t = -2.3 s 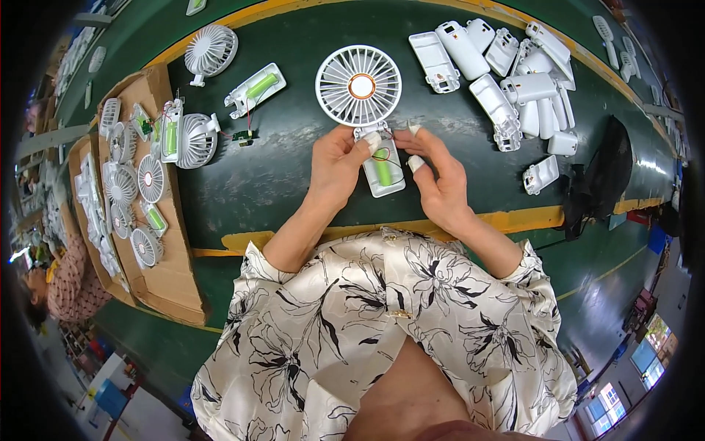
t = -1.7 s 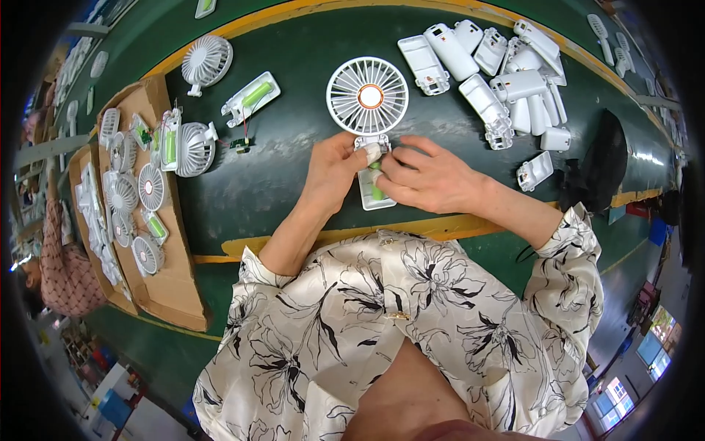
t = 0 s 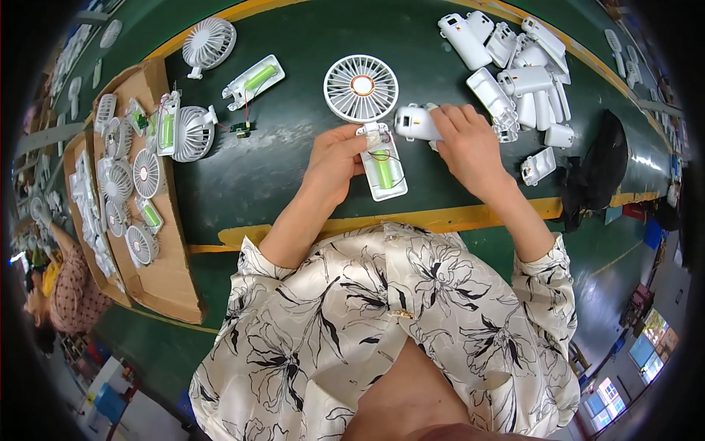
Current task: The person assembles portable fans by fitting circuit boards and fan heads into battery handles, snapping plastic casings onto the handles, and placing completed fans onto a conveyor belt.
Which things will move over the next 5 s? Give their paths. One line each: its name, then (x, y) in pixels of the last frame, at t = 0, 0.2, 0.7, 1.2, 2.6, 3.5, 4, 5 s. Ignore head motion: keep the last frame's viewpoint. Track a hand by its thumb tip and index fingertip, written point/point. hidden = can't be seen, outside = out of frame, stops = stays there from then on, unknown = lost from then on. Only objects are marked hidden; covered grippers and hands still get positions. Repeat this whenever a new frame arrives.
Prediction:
white handheld fan: (371, 123) (371, 123) (370, 120) (370, 119) (361, 108) (374, 112) stops
white handle casing: (419, 122) (438, 135) (390, 158) (383, 153) (387, 150) (431, 134) (390, 145) (416, 140)
left hand: (367, 137)/(380, 132) (370, 137)/(382, 131) (358, 115)/(380, 123) (356, 116)/(380, 123) (377, 125)/(388, 108) (362, 105)/(387, 110) (354, 105)/(381, 109) (360, 107)/(382, 111)
right hand: (446, 146)/(436, 113) (440, 159)/(455, 122) (394, 183)/(406, 142) (387, 176)/(397, 138) (380, 164)/(392, 141) (431, 149)/(448, 114) (394, 161)/(405, 133) (419, 147)/(418, 128)

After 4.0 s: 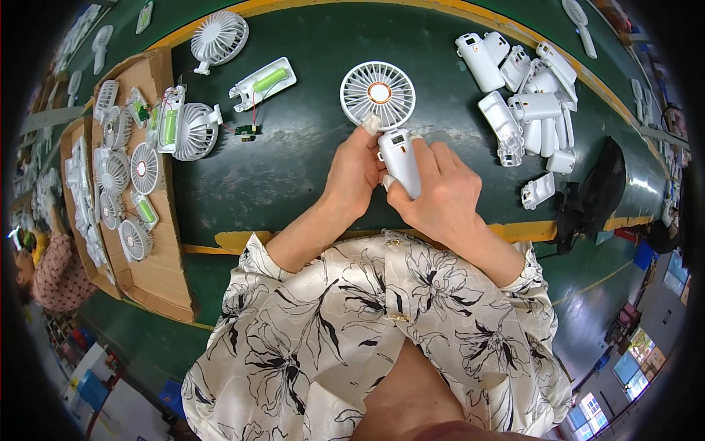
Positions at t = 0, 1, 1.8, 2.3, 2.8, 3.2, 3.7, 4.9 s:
white handheld fan: (386, 127) (391, 126) (387, 124) (388, 126) (380, 115) (388, 116) (393, 122) outside
white handle casing: (401, 162) (427, 158) (400, 160) (400, 162) (400, 156) (407, 165) (406, 165) outside
left hand: (369, 118)/(394, 124) (374, 121)/(395, 126) (378, 120)/(397, 127) (398, 138)/(406, 137) (386, 130)/(394, 120) (392, 134)/(401, 124) (396, 151)/(401, 128) outside
right hand: (404, 179)/(417, 152) (429, 167)/(428, 146) (399, 176)/(415, 148) (399, 174)/(416, 145) (405, 168)/(422, 149) (396, 172)/(398, 165) (394, 170)/(388, 157) outside

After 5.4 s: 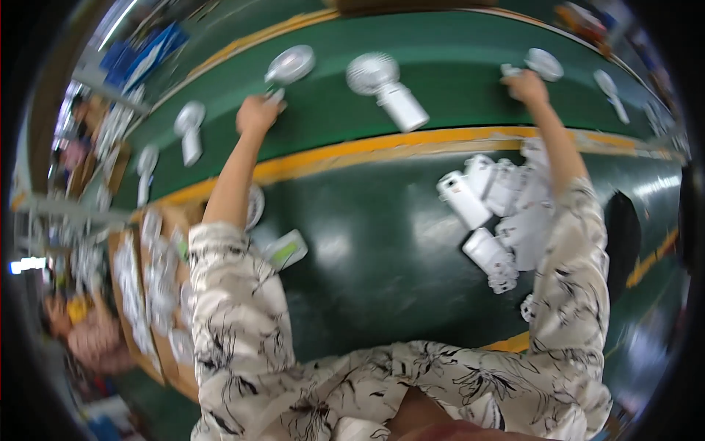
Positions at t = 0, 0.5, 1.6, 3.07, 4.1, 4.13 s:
fan handle with green battery: (271, 100) (224, 267) (250, 295) stops
round white fan head: (291, 65) (253, 228) (274, 228) stops
fan handle with green battery: (512, 77) (487, 59) (353, 332) (374, 339) (353, 353) (354, 354)
round white fan head: (544, 64) (478, 104) (368, 248) (385, 274) (362, 269) (362, 270)
left hand: (276, 108)/(266, 106) (236, 248)/(232, 225) (352, 317)/(363, 303) (373, 314)/(383, 310) (348, 307)/(370, 308) (349, 308)/(371, 309)
right hand: (506, 82)/(515, 79) (488, 64)/(494, 45) (375, 258)/(390, 209) unknown

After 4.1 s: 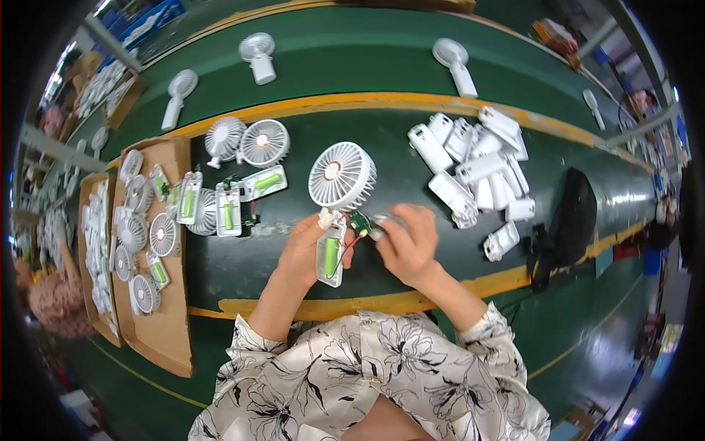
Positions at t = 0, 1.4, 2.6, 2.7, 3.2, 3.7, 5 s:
fan handle with green battery: (331, 254) (362, 254) (371, 252) (371, 251) (373, 253) (376, 253) (379, 255)
round white fan head: (342, 176) (363, 185) (366, 187) (367, 187) (368, 188) (368, 191) (373, 193)
left hand: (326, 214)/(346, 221) (357, 223)/(370, 221) (360, 216)/(374, 217) (360, 215)/(374, 217) (361, 218)/(376, 222) (364, 225)/(375, 227) (370, 233)/(379, 234)
right hand: (388, 229)/(391, 218) (381, 251)/(378, 243) (393, 230)/(387, 224) (394, 229)/(387, 222) (396, 235)/(386, 224) (393, 243)/(386, 232) (392, 241)/(394, 236)

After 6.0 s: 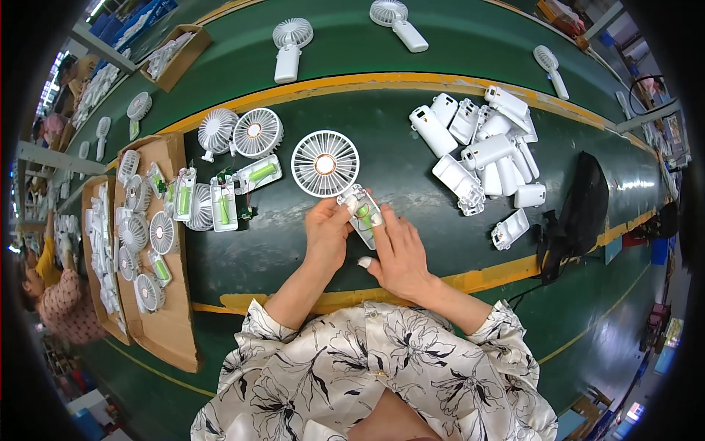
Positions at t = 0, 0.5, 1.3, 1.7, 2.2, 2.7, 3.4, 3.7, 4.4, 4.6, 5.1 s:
fan handle with green battery: (365, 218) (371, 231) (368, 242) (371, 246) (371, 250) (371, 236) (368, 245) (369, 246) (374, 242) (375, 244) (381, 241)
round white fan head: (325, 163) (344, 170) (354, 179) (358, 183) (352, 187) (355, 187) (356, 185) (354, 185) (336, 178) (340, 179) (350, 178)
white handle casing: (510, 229) (510, 229) (510, 229) (483, 235) (425, 230) (386, 260) (374, 242) (375, 243) (377, 240) (376, 242) (385, 240)
left hand: (352, 202)/(356, 188) (359, 214)/(367, 204) (361, 221)/(366, 214) (364, 224)/(372, 219) (361, 227)/(371, 221) (356, 214)/(374, 219) (357, 213)/(374, 219) (363, 215)/(376, 219) (362, 221)/(371, 204) (363, 221)/(370, 206) (374, 222)/(379, 207)
right hand: (369, 259)/(378, 218) (390, 244)/(392, 207) (465, 249)/(458, 222) (499, 244)/(492, 223) (437, 252)/(440, 222) (394, 277)/(403, 244) (378, 259)/(387, 230) (376, 259)/(386, 232) (374, 254)/(384, 245) (373, 253)/(386, 249) (374, 247)/(378, 232)

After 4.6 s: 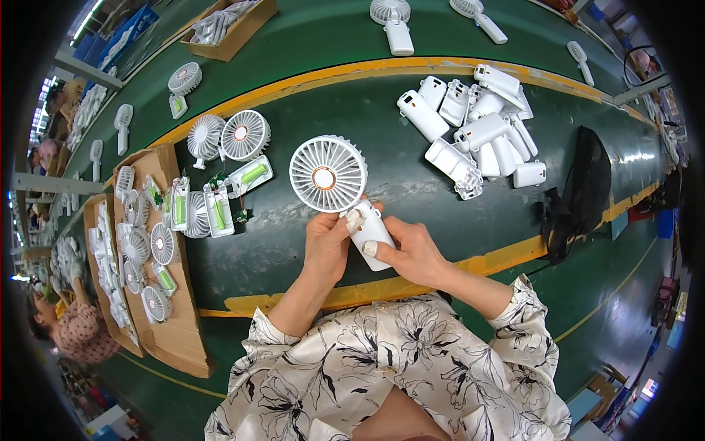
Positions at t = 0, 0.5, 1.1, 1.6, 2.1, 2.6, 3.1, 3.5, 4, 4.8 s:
fan handle with green battery: (371, 237) (377, 234) (380, 214) (380, 23) (432, 28) stops
round white fan head: (328, 174) (338, 173) (329, 162) (360, 5) (409, 0) stops
white handle casing: (372, 235) (380, 233) (382, 211) (380, 23) (432, 28) stops
small cardboard box of casings: (229, 26) (229, 26) (229, 26) (229, 26) (270, 4) (360, 3) (559, 97) (562, 99) (571, 102) (569, 100)
fan handle with green battery: (178, 106) (178, 106) (178, 106) (178, 106) (178, 106) (178, 106) (178, 106) (244, 67) (260, 69) (341, 237)
round white fan head: (185, 77) (185, 77) (185, 77) (185, 77) (185, 77) (185, 77) (185, 77) (185, 77) (185, 77) (284, 154)
left hand: (357, 215)/(363, 199) (368, 215)/(373, 199) (368, 210)/(368, 185) (349, 141)/(349, 120) (269, 26)/(266, 37) (276, 46)/(285, 42) (285, 34)/(285, 39) (247, 70)/(234, 78) (247, 76)/(249, 76) (333, 235)/(348, 212)
right hand: (370, 247)/(384, 241) (371, 240)/(374, 224) (378, 217)/(381, 210) (385, 38)/(389, 25) (386, 58)/(393, 39) outside/(401, 17) (588, 133)/(576, 133) (579, 128)/(570, 128) (583, 126)/(578, 129) (341, 134)/(361, 89)

